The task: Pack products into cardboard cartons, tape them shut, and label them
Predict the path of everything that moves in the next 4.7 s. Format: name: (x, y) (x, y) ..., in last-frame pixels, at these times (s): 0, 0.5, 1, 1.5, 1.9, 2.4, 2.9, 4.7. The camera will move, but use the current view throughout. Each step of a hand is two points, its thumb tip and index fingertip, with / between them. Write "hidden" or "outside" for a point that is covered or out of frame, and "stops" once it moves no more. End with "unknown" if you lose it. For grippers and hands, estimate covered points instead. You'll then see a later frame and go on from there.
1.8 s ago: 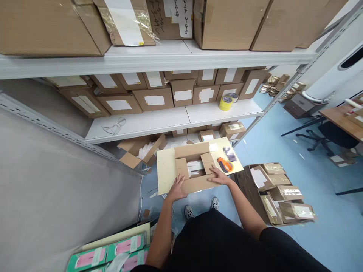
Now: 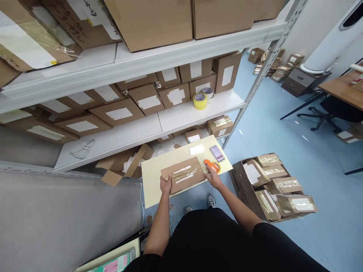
orange and blue tape dispenser: (212, 166) (212, 166) (205, 166) (196, 165) (198, 167) (197, 167) (198, 170) (196, 166)
left hand: (169, 174)/(165, 174) (173, 170)/(167, 171) (171, 170)/(167, 172) (172, 170)/(168, 172) (172, 170)/(165, 170) (185, 161)/(186, 160) (196, 163)/(195, 165) (163, 178)/(165, 182)

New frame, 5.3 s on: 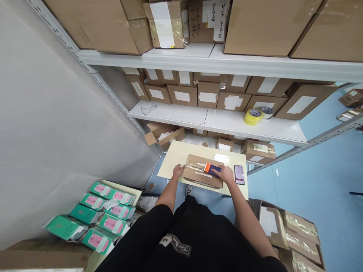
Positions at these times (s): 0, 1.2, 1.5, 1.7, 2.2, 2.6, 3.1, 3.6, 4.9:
small brown cardboard carton: hidden (196, 168) (184, 164) (174, 161) (182, 167) (198, 172) (184, 164) (178, 164) (177, 161)
orange and blue tape dispenser: (212, 169) (226, 175) (198, 165) (177, 157) (182, 161) (223, 182) (202, 172) (179, 160) (186, 160)
right hand: (213, 169)/(218, 171) (226, 173)/(233, 178) (198, 164)/(206, 170) (177, 157)/(186, 160) (179, 159)/(190, 159) (221, 181)/(230, 187) (202, 170)/(209, 177) (179, 159)/(187, 163) (186, 158)/(195, 162)

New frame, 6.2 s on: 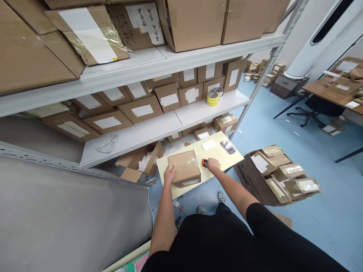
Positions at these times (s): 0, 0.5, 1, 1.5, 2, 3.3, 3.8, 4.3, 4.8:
small brown cardboard carton: (184, 168) (185, 167) (184, 167) (191, 159) (194, 154) stops
orange and blue tape dispenser: (208, 163) (218, 156) stops
folded strip of white labels: (209, 144) (209, 144) (209, 144) (209, 144) (209, 144) (207, 144) (214, 141) (216, 140) (221, 138)
white adhesive label: hidden hidden hidden hidden hidden hidden (223, 138) (216, 140) (212, 136)
left hand: (174, 164)/(174, 164) (174, 163)/(173, 164) (174, 164)/(173, 165) (184, 170)/(179, 164) (195, 168)/(192, 160) (202, 158)/(197, 151) (202, 151)/(198, 147) (218, 136)/(215, 138) (215, 133)/(212, 133)
right hand: (205, 162)/(208, 162) (217, 160)/(217, 156) (194, 168)/(195, 160) (206, 159)/(205, 156) (207, 157)/(209, 150) (215, 141)/(215, 143) (224, 137)/(226, 140) (228, 135)/(227, 138) (231, 133)/(230, 134)

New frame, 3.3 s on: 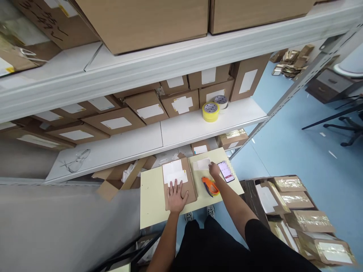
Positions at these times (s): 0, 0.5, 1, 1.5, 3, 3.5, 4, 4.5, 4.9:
folded strip of white labels: (202, 164) (207, 168) (208, 169) (216, 167) (209, 166) stops
white adhesive label: hidden (215, 173) (201, 181) (199, 171) (193, 180) (196, 200) (194, 198) (169, 192) (125, 196)
white label backing paper: hidden hidden hidden hidden hidden hidden hidden (181, 193) (162, 183)
left hand: (186, 191)/(182, 181) (185, 184)/(182, 176) (204, 178)/(202, 176) (203, 169)/(201, 164) (194, 191)/(192, 185) (202, 202)/(202, 197) (197, 203)/(196, 198) (164, 196)/(168, 197) (120, 201)/(127, 200)
right hand: (210, 165)/(210, 167) (217, 173)/(219, 177) (220, 177)/(219, 177) (224, 177)/(224, 174) (209, 197)/(209, 197) (203, 203)/(202, 202) (198, 200)/(201, 200) (187, 193)/(193, 194) (164, 188)/(171, 184)

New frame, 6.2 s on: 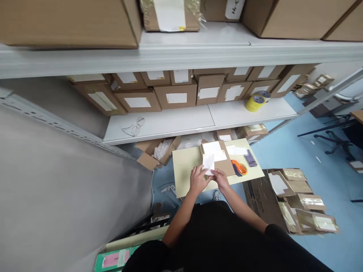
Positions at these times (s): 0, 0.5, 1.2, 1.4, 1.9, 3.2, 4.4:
white adhesive label: (208, 164) (214, 166) (218, 168) stops
left hand: (209, 175)/(208, 171) (211, 171)/(208, 173) (211, 173)/(209, 173) (210, 173)/(210, 174) (209, 174)/(209, 173) (214, 172)/(211, 162) (214, 171)/(210, 162)
right hand: (210, 170)/(211, 172) (218, 171)/(217, 173) (219, 173)/(218, 168) (219, 173)/(218, 168) (218, 173)/(218, 170) (232, 171)/(233, 170) (237, 171)/(239, 171)

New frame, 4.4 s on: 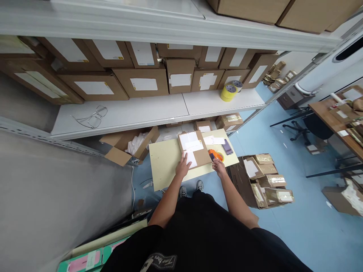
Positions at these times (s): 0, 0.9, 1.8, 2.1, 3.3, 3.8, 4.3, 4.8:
small brown cardboard carton: (195, 150) (195, 150) (195, 150) (195, 150) (195, 150) (195, 150) (188, 151) (176, 154)
white adhesive label: (191, 159) (191, 159) (191, 159) (191, 159) (191, 159) (191, 159) (182, 162) hidden
left hand: (190, 162)/(187, 153) (191, 161)/(187, 153) (198, 159)/(198, 156) (196, 160)/(198, 160) (184, 163)/(186, 162) (185, 164)/(187, 163) (178, 165)/(179, 164) (169, 165)/(165, 161)
right hand: (212, 159)/(214, 160) (214, 154)/(214, 152) (206, 159)/(206, 154) (199, 160)/(200, 154) (205, 161)/(205, 159) (205, 161)/(207, 158) (197, 164)/(201, 159) (189, 161)/(191, 156)

